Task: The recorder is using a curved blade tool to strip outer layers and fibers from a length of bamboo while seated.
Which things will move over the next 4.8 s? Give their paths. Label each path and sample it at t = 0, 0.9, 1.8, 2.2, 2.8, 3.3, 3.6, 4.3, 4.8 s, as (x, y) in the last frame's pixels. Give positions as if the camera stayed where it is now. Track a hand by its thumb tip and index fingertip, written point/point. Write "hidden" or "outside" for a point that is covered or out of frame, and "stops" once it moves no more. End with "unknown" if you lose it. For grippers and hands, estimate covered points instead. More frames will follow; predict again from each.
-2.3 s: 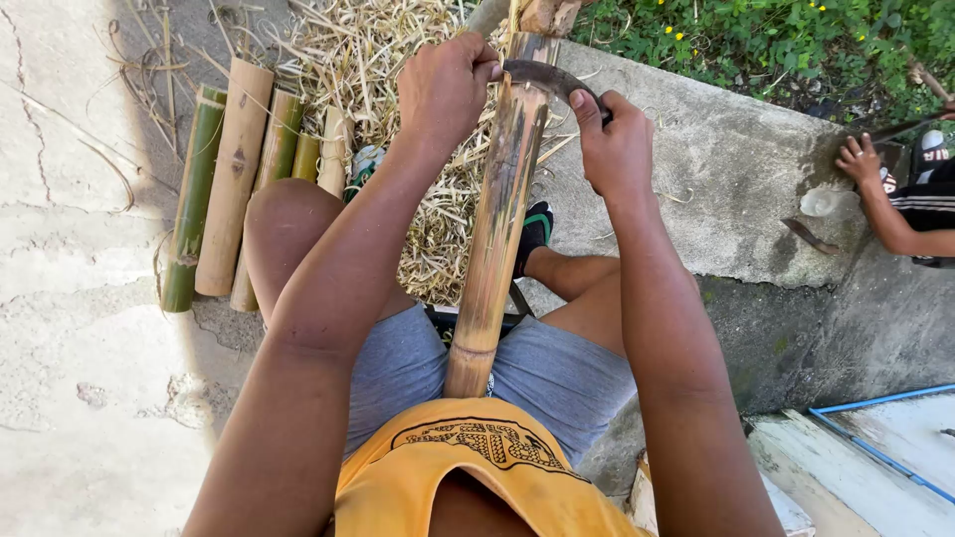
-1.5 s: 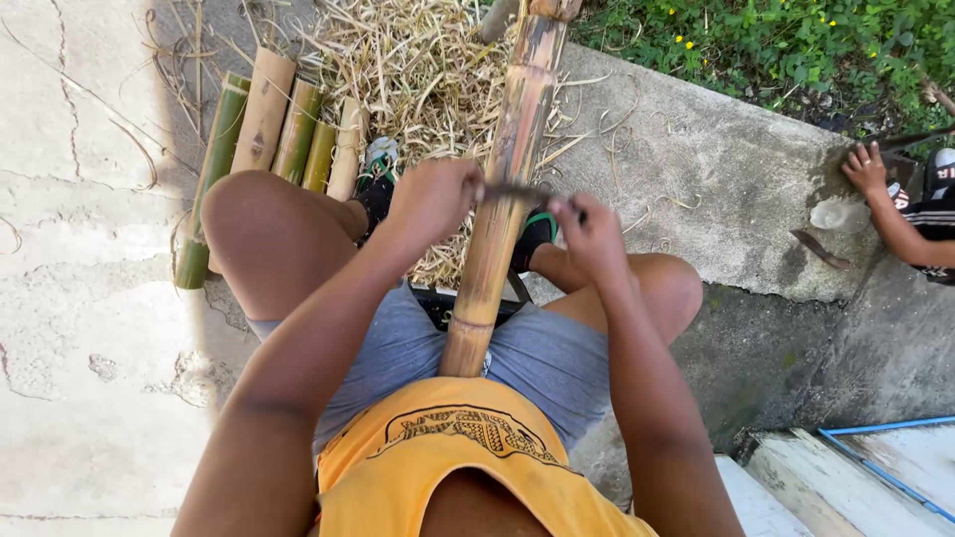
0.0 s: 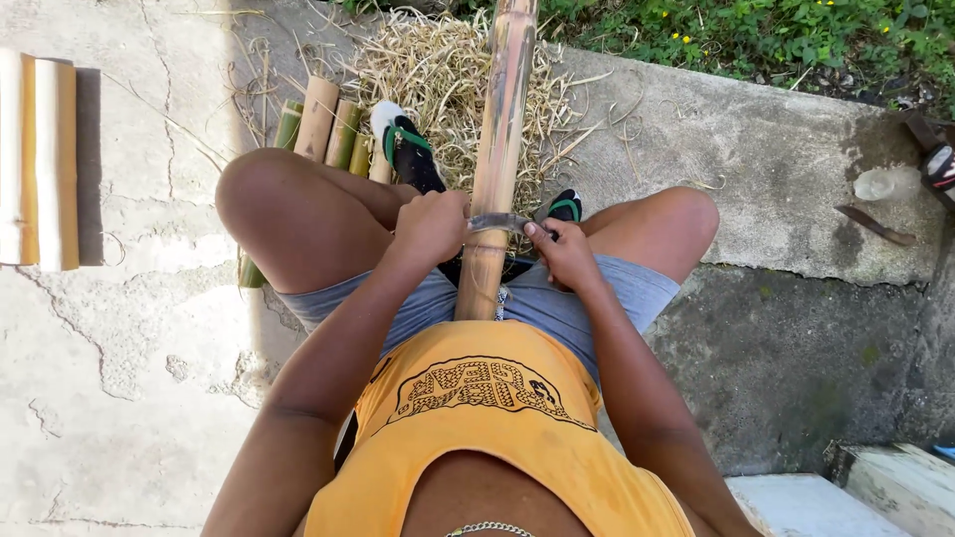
curved sickle knife: (513, 222) (540, 19) (513, 181) (530, 23) (502, 187) (528, 55) (537, 21) (505, 181) (525, 102)
left hand: (465, 227)/(458, 221) outside (471, 180)/(460, 175) (485, 7)/(477, 10) (469, 177)/(458, 180) (491, 31)/(485, 32) outside (468, 175)/(459, 175) (476, 62)/(473, 58)
right hand: (528, 226)/(539, 249) (548, 31)/(554, 60) (524, 188)/(534, 195) (544, 40)/(551, 67) (521, 189)/(531, 204) (537, 74)/(536, 96) (550, 37)/(550, 65) (519, 193)/(521, 203) (537, 141)/(543, 130)

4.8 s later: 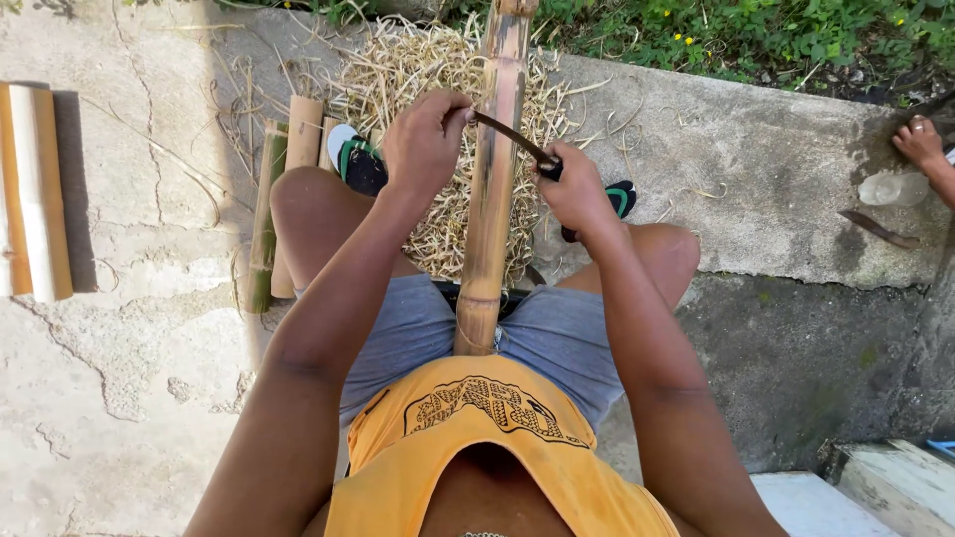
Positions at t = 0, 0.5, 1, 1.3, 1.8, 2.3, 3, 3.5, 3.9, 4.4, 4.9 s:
curved sickle knife: (522, 142) (521, 89) (513, 67) (518, 32) (515, 72) (520, 39) (526, 32) (526, 72) (526, 50) (525, 66) (526, 32)
left hand: (468, 109)/(465, 105) (462, 46)/(460, 52) (455, 23)/(452, 37) outside (460, 41)/(471, 60) (458, 4)/(468, 18) (464, 3)/(476, 20) (468, 54)/(476, 71) (467, 34)/(481, 51) (465, 43)/(476, 54) (465, 11)/(476, 27)
right hand: (536, 175)/(542, 164) (559, 104)/(550, 86) (558, 75)/(545, 61) (559, 40)/(545, 24) (562, 71)/(550, 61) (567, 36)/(554, 33) (572, 31)/(558, 16) (579, 65)/(563, 59) (578, 41)/(565, 32) (571, 65)/(559, 55) (573, 43)/(557, 30)

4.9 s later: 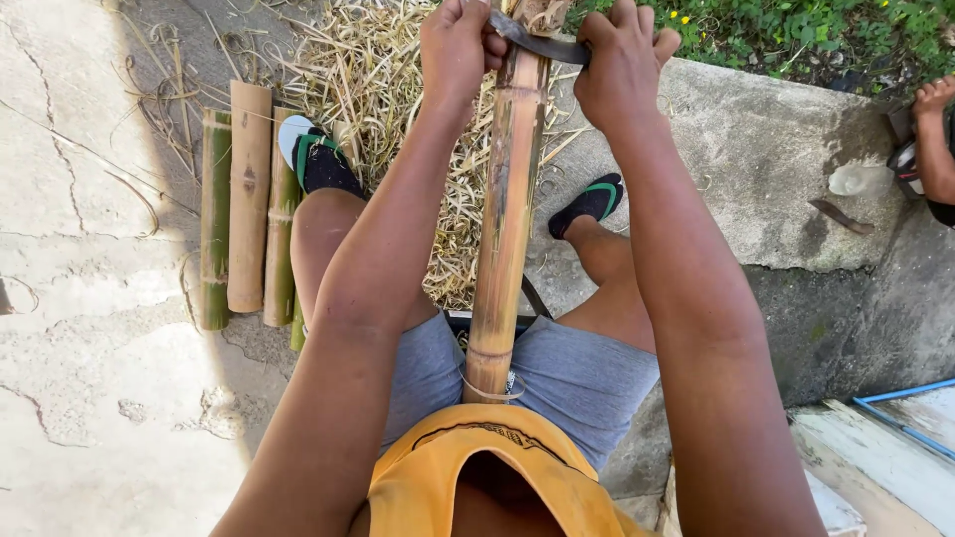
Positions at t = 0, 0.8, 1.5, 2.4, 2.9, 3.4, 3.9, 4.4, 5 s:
curved sickle knife: (549, 48) (549, 80) (548, 67) (549, 37) (597, 58) (585, 81) (590, 70) (586, 72) (555, 243)
left hand: (475, 15)/(489, 38) (490, 23)/(505, 52) (489, 19)/(502, 50) outside/(508, 8) (546, 48)/(528, 36) (542, 50)/(542, 33) (547, 36)/(537, 35) (534, 39)/(535, 40) (521, 248)/(507, 247)
right hand: (602, 62)/(586, 47) (583, 79)/(577, 76) (583, 70)/(577, 58) (591, 40)/(586, 24) (604, 88)/(597, 111) (605, 97)/(581, 130) (603, 87)/(582, 116) (599, 91)/(578, 126) (570, 243)/(567, 262)

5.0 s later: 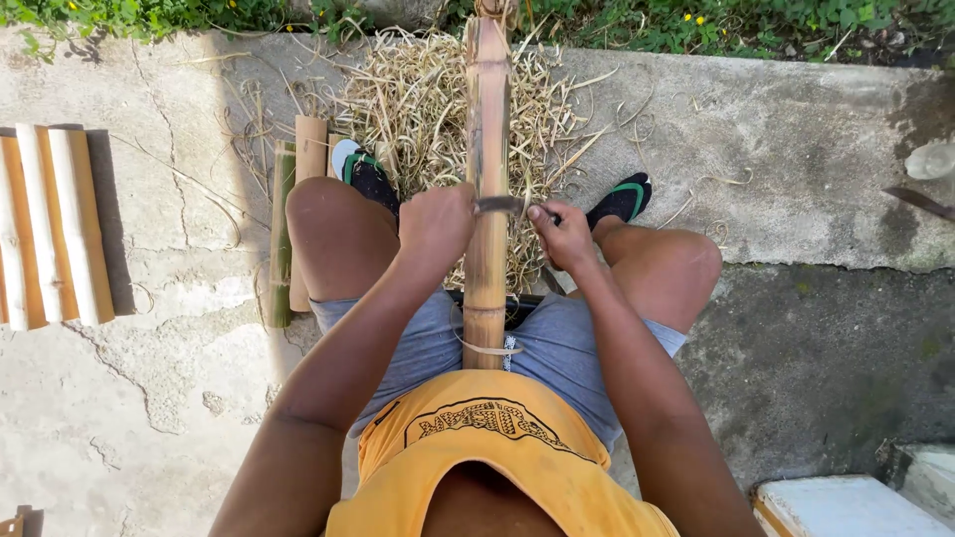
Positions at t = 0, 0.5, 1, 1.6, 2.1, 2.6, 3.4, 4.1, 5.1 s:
curved sickle knife: (513, 206) (508, 79) (501, 263) (580, 177) (618, 83) (536, 96) (483, 49) (488, 55) (490, 184)
long bamboo pole: (486, 188) (486, 188) (486, 188) (485, 205) (482, 201) (481, 198) (459, 191) stops
left hand: (473, 205)/(463, 207) (471, 63)/(462, 63) (451, 261)/(447, 257) (493, 268)/(489, 241) (487, 262)/(492, 241) (484, 254)/(485, 222) (443, 37)/(436, 36) (446, 40)/(443, 41) (445, 176)/(442, 180)
right hand: (531, 209)/(539, 233) (528, 94)/(537, 125) (523, 276)/(533, 283) (585, 220)/(581, 229) (603, 124)/(603, 141) (556, 133)/(561, 145) (510, 60)/(517, 97) (507, 64)/(515, 104) (513, 191)/(525, 219)

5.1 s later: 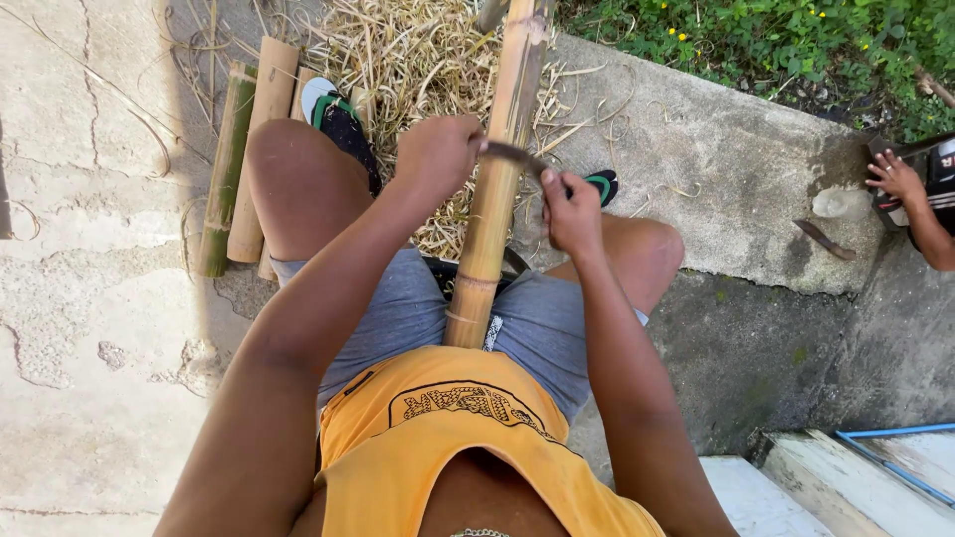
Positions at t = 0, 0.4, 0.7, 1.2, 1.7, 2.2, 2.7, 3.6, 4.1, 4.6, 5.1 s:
curved sickle knife: (525, 160) (546, 31) (546, 25) (534, 119) (552, 54) (552, 45) (518, 193) (542, 70) (528, 178) (548, 32) (550, 35)
left hand: (484, 141)/(476, 144) (507, 5)/(498, 6) (505, 1)/(498, 1) (493, 94)/(485, 100) (514, 33)/(502, 35) (512, 19)/(504, 17) (484, 183)/(471, 181) (499, 48)/(495, 48) (483, 171)/(474, 170) (511, 6)/(505, 6) (517, 9)/(509, 12)
right hand: (547, 172)/(547, 202) (567, 50)/(565, 91) (564, 42)/(571, 86) (554, 136)/(560, 163) (571, 75)/(571, 114) (570, 62)/(574, 101) (538, 204)/(540, 233) (557, 87)/(573, 117) (545, 192)/(550, 220) (569, 51)/(559, 86) (570, 59)/(560, 95)

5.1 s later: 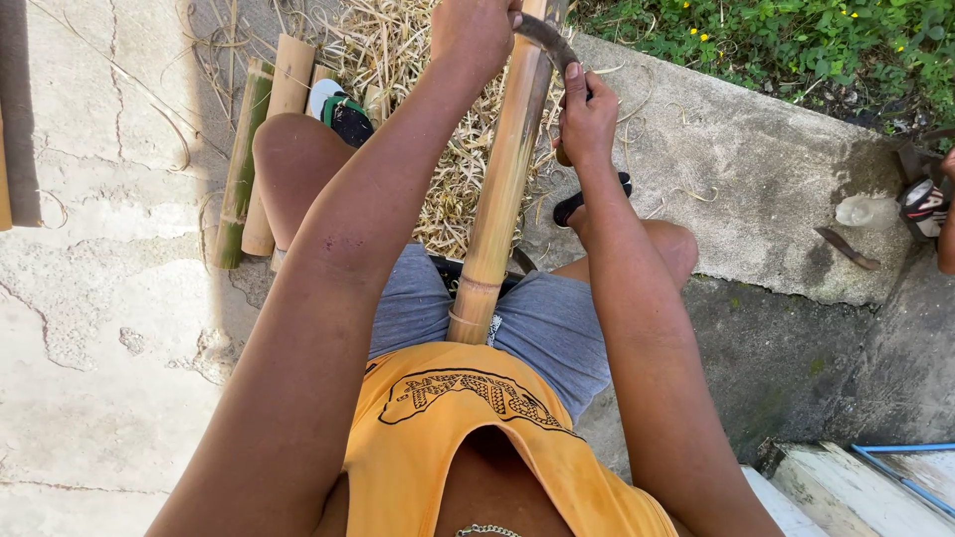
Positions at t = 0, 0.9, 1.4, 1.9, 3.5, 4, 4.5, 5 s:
curved sickle knife: (554, 42) (556, 45) (542, 110) (585, 197) (563, 67) (539, 172) (549, 88) (551, 58)
left hand: (520, 15)/(512, 18) (514, 19)/(508, 22) (499, 86)/(493, 95) (478, 201)/(459, 176) unknown
right hand: (574, 65)/(564, 102) (577, 63)/(575, 100) (560, 128)/(568, 155) (604, 232)/(577, 250) (576, 90)/(564, 120) (547, 193)/(544, 214) (562, 113)/(558, 142) (567, 79)/(561, 111)

